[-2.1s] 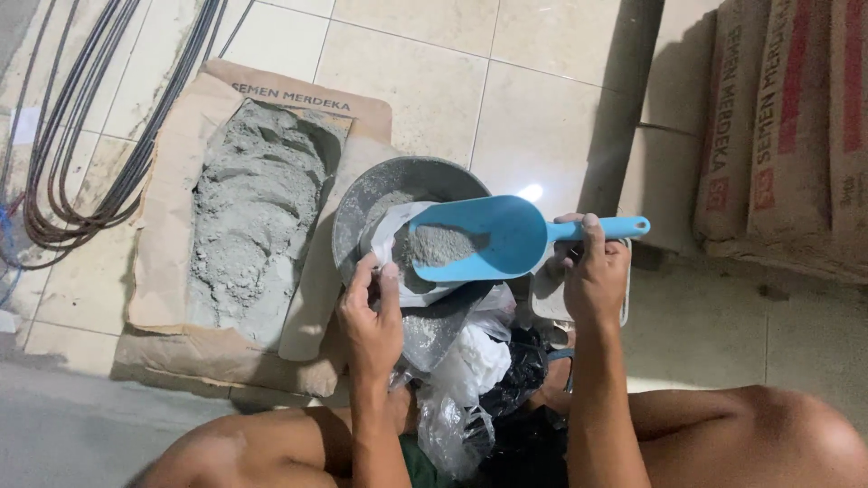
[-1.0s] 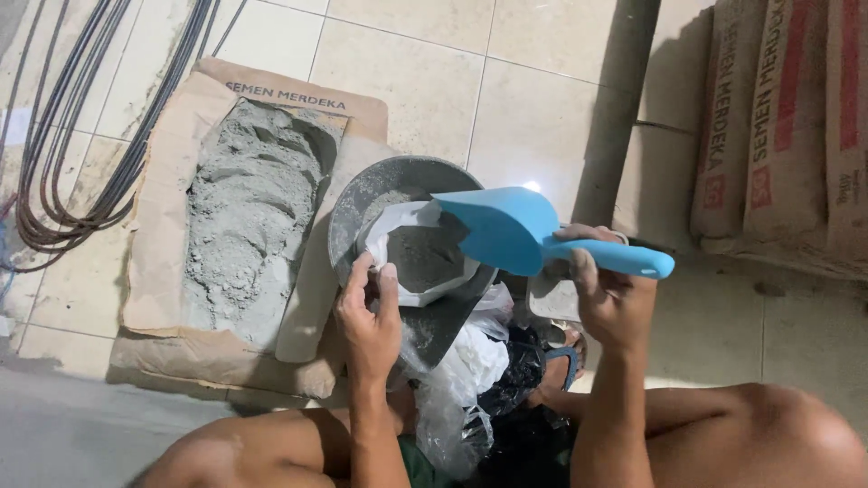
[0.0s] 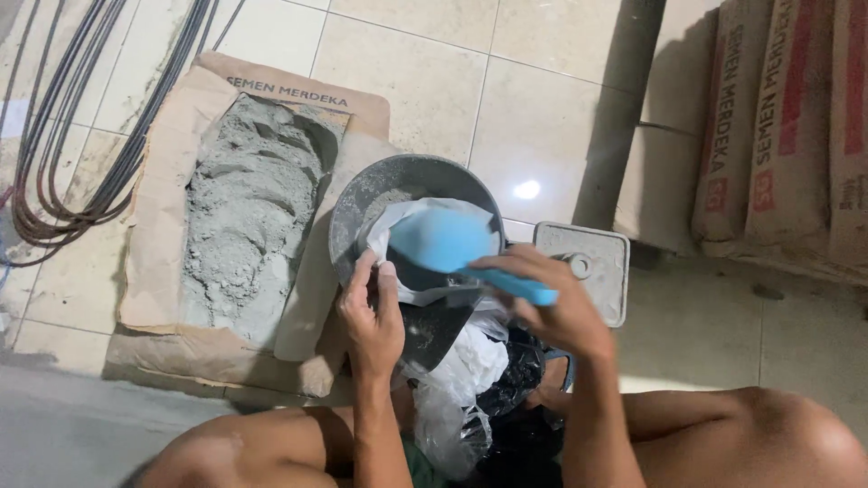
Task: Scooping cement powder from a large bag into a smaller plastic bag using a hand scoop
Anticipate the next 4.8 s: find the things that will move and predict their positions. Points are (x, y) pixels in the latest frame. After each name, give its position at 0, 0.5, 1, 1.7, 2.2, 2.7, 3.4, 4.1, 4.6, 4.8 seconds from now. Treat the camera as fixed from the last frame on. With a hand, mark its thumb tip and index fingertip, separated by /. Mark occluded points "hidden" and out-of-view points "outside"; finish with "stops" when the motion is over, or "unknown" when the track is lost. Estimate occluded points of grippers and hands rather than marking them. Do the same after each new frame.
blue plastic hand scoop: (458, 248) (476, 242) (490, 251) (460, 251) (484, 236) (509, 226) (456, 238) (558, 188) (506, 208) (516, 214)
left hand: (385, 262)/(380, 245) (375, 263)/(368, 247) (379, 264)/(369, 247) (379, 268)/(374, 250) (381, 272)/(376, 254) (378, 266)/(375, 245) (393, 280)/(398, 255) (516, 281)/(479, 256) (508, 248)/(511, 265) (523, 273)/(521, 263)
right hand: (496, 289)/(477, 266) (514, 280)/(494, 260) (530, 262)/(513, 252) (487, 247)/(493, 255) (519, 236)/(519, 236) (568, 226)/(553, 217) (509, 216)/(502, 250) (638, 168)/(609, 172) (549, 218)/(540, 205) (556, 225)/(549, 214)

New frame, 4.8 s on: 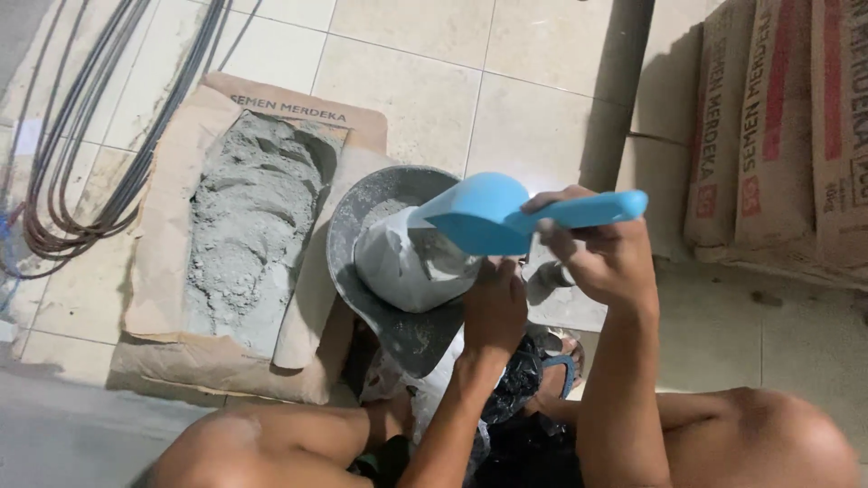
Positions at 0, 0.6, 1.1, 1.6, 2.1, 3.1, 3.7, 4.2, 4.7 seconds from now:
blue plastic hand scoop: (502, 214) (523, 218) (500, 220) (530, 218) (310, 137) (261, 181) (291, 156) (373, 136) (451, 148)
small white plastic bag: (414, 259) (424, 251) (420, 251) (402, 256) (425, 256) (389, 262) (389, 258) (409, 265) (425, 263)
left hand: (514, 274)/(513, 264) (428, 215)/(380, 189) (389, 214)/(368, 210) (368, 274)/(358, 292) (395, 318)/(384, 332) (376, 296)/(367, 319) (384, 287)/(372, 306) (394, 283)/(378, 302) (396, 239)/(360, 204)
right hand: (540, 223)/(533, 214) (566, 199)/(556, 199) (543, 212)/(536, 208) (620, 175)/(585, 187) (328, 100)/(336, 120) (261, 148)/(276, 174) (352, 114)/(349, 135) (463, 151)/(440, 151) (534, 191)/(507, 181)

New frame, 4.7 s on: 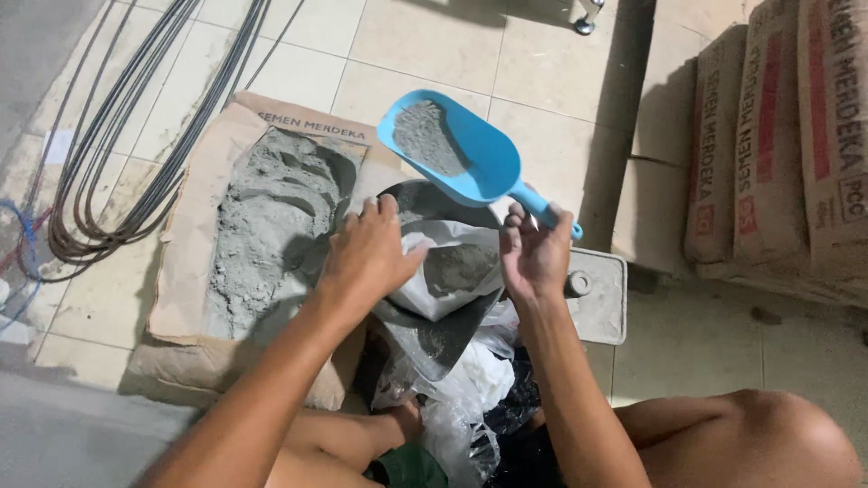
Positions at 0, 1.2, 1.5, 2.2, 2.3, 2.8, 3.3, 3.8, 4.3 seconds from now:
blue plastic hand scoop: (475, 159) (517, 266) (515, 252) (509, 256) (511, 253) (509, 260) (540, 252) stops
small white plastic bag: (448, 268) (430, 270) (433, 266) (432, 265) (433, 265) (433, 266) (436, 265) (432, 254) (429, 260)
left hand: (421, 244)/(386, 211) (402, 260)/(379, 255) (402, 256)/(382, 266) (399, 253)/(383, 264) (400, 255)/(377, 261) (398, 256)/(375, 255) (398, 255)/(378, 252) (449, 298)/(445, 268) (445, 327)/(449, 333)
right hand: (555, 200)/(527, 190) (604, 253)/(578, 254) (600, 255)/(577, 256) (594, 251)/(565, 251) (596, 252)/(569, 258) (594, 252)/(567, 255) (620, 256)/(593, 250) (617, 262)/(592, 251) (614, 265)/(584, 278)

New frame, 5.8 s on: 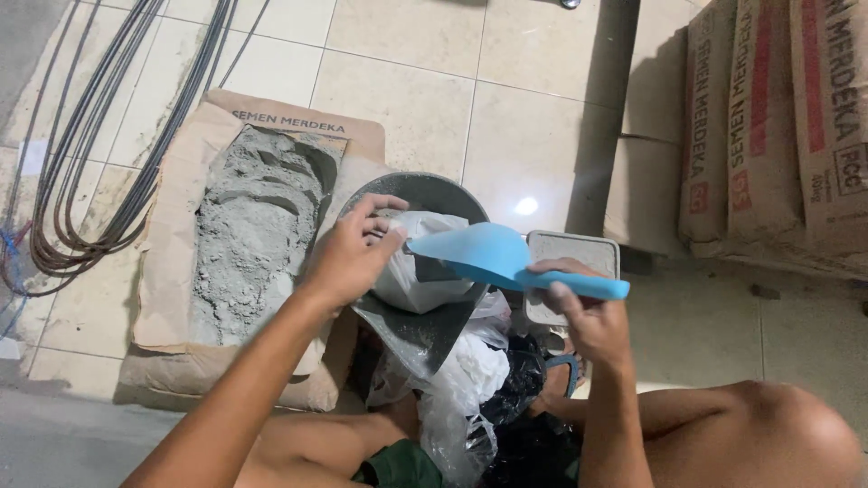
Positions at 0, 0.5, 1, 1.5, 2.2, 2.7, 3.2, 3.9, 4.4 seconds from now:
blue plastic hand scoop: (496, 258) (487, 263) (502, 248) (476, 222) (495, 238) (484, 236) (502, 241) (506, 203) (268, 207)
left hand: (396, 239)/(400, 208) (388, 231)/(404, 217) (369, 256)/(367, 232) (509, 308)/(485, 289) (445, 277)/(392, 263) (390, 277)/(403, 290) (382, 314)/(382, 279) (367, 307)/(366, 280) (371, 303)/(380, 281)
right hand: (551, 281)/(531, 269) (534, 293)/(514, 281) (544, 272)/(534, 257) (504, 209)/(505, 222) (536, 228)/(529, 226) (525, 231)/(516, 234) (558, 222)/(547, 219) (604, 132)/(565, 149) (282, 187)/(297, 205)

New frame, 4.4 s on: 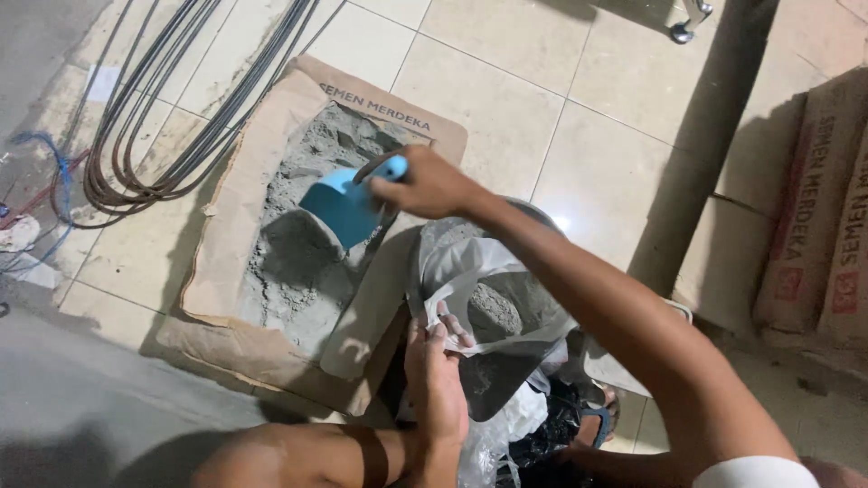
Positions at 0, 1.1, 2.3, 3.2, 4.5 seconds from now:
blue plastic hand scoop: (349, 202) (345, 210) (617, 266) (612, 280) (590, 265)
small white plastic bag: (491, 296) (486, 302) (504, 293) (507, 304) (484, 291)
left hand: (440, 330)/(449, 305) (450, 329)/(461, 302) (455, 290)/(441, 267) (465, 278)/(455, 302) (561, 338)/(552, 339)
right hand: (369, 184)/(378, 204) (404, 174)/(386, 190) (756, 319)/(691, 291) (746, 310)/(689, 291) (719, 228)/(661, 230)

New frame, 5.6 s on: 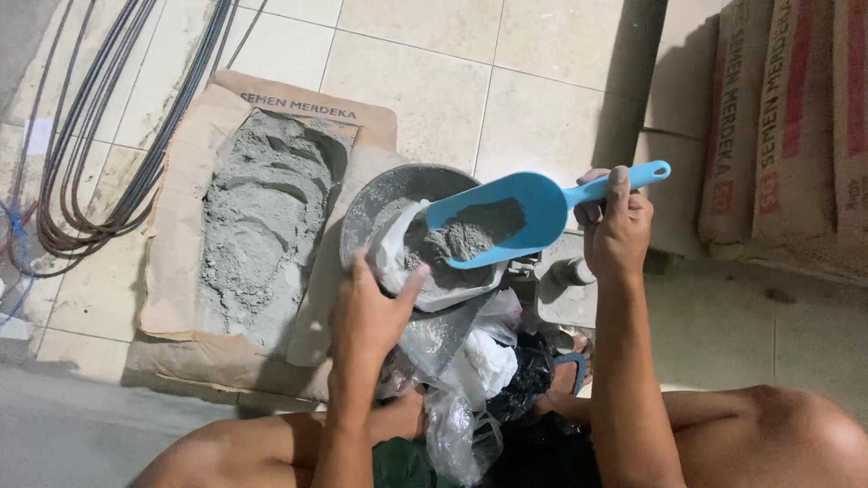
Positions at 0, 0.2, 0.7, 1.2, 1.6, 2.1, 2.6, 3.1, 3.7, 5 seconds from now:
blue plastic hand scoop: (526, 214) (520, 215) (520, 224) (518, 215) (523, 209) (490, 190) (495, 192) (500, 197) (518, 222) (479, 258)
small white plastic bag: (431, 255) (433, 258) (432, 255) (435, 255) (436, 256) (431, 261) (433, 253) (451, 261) (431, 260) (435, 261)
left hand: (424, 272)/(374, 258) (418, 282)/(401, 304) (404, 282)/(392, 281) (402, 283)/(389, 283) (400, 279)/(380, 280) (522, 295)/(493, 277) (523, 272)/(522, 272) (454, 243)/(392, 217) (384, 269)/(394, 257) (396, 273)/(382, 248)
right hand: (625, 165)/(581, 178) (621, 164)/(579, 179) (617, 169)/(574, 183) (622, 168)/(578, 181) (630, 171)/(591, 181) (562, 101)/(531, 127) (571, 118)/(538, 139) (577, 120)/(543, 141) (630, 188)/(583, 192) (535, 289)/(517, 272)

